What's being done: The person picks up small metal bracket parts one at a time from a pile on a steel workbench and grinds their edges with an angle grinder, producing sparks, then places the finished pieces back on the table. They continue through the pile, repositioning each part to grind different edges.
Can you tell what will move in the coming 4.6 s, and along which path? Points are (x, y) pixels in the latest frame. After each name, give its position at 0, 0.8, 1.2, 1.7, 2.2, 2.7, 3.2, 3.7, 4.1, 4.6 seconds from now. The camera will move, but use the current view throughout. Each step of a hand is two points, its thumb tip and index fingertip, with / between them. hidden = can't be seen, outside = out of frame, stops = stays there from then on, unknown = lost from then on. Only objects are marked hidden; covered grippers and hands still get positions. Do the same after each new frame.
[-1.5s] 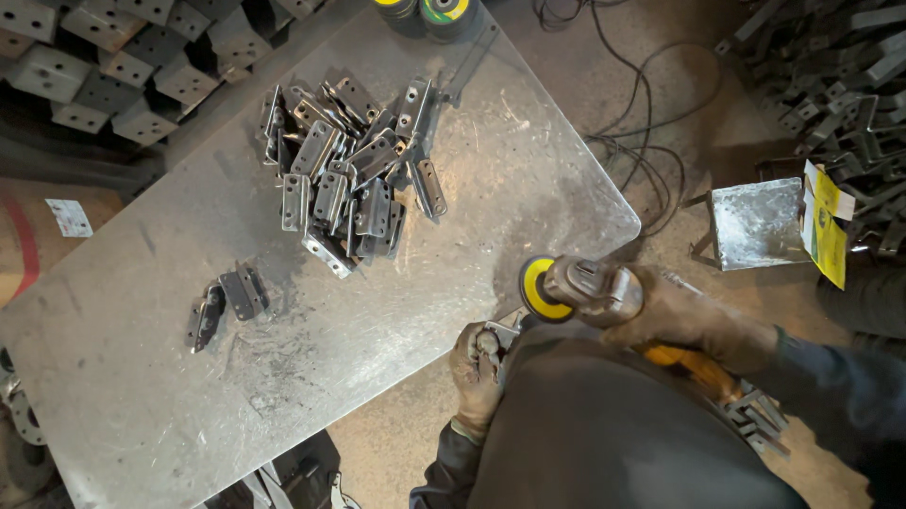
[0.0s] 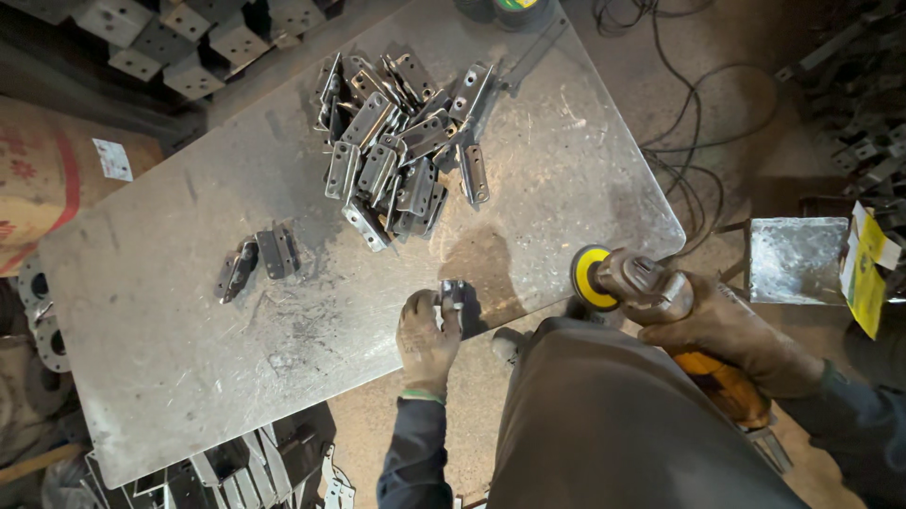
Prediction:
yellow angle grinder: (660, 298) (623, 307) (620, 308) (659, 295) (667, 279) (585, 240) (576, 249) (580, 241) (583, 250) (594, 277)
small steel angle bracket with holes: (450, 301) (509, 312) (526, 331) (525, 310) (508, 287) stops
left hand: (446, 300)/(436, 295) (501, 326)/(494, 308) (519, 341)/(516, 316) (507, 346)/(505, 318) (496, 329)/(497, 297) (637, 339)/(633, 301) (632, 313)/(620, 272) (623, 311)/(630, 281) (605, 348)/(610, 309) (591, 387)/(579, 380)
right hand: (647, 341)/(621, 293) (611, 356)/(591, 294) (605, 352)/(586, 305) (640, 331)/(620, 284) (644, 319)/(625, 279) (569, 275)/(558, 230) (607, 327)/(603, 258) (591, 316)/(591, 247) (554, 292)/(565, 246) (562, 304)/(574, 258)

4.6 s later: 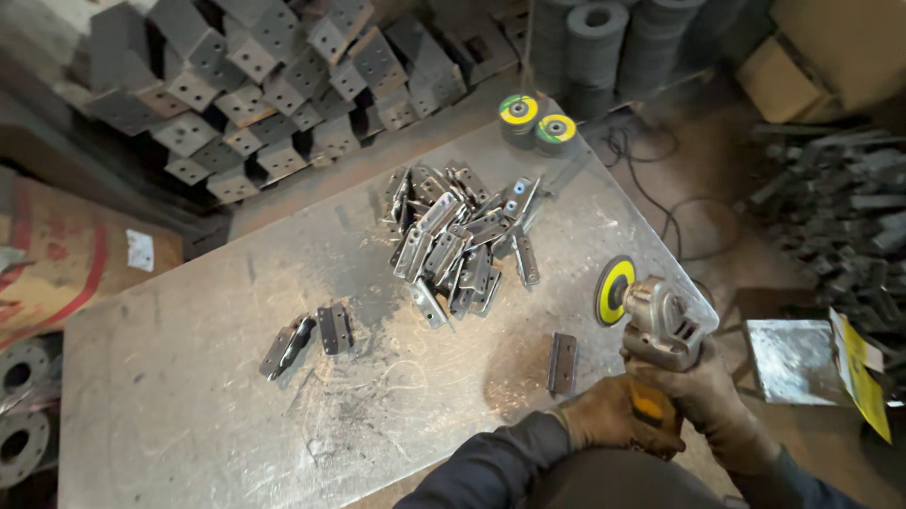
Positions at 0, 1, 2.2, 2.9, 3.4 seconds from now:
yellow angle grinder: (660, 341) (691, 398) (606, 358) (619, 386) (649, 403)
left hand: (674, 450)/(659, 446) (572, 404)/(549, 330) (585, 398)/(550, 335) stops
right hand: (634, 367)/(635, 326) (657, 423)/(696, 380) (593, 382)/(618, 337) (617, 414)/(622, 360) (645, 430)/(658, 373)

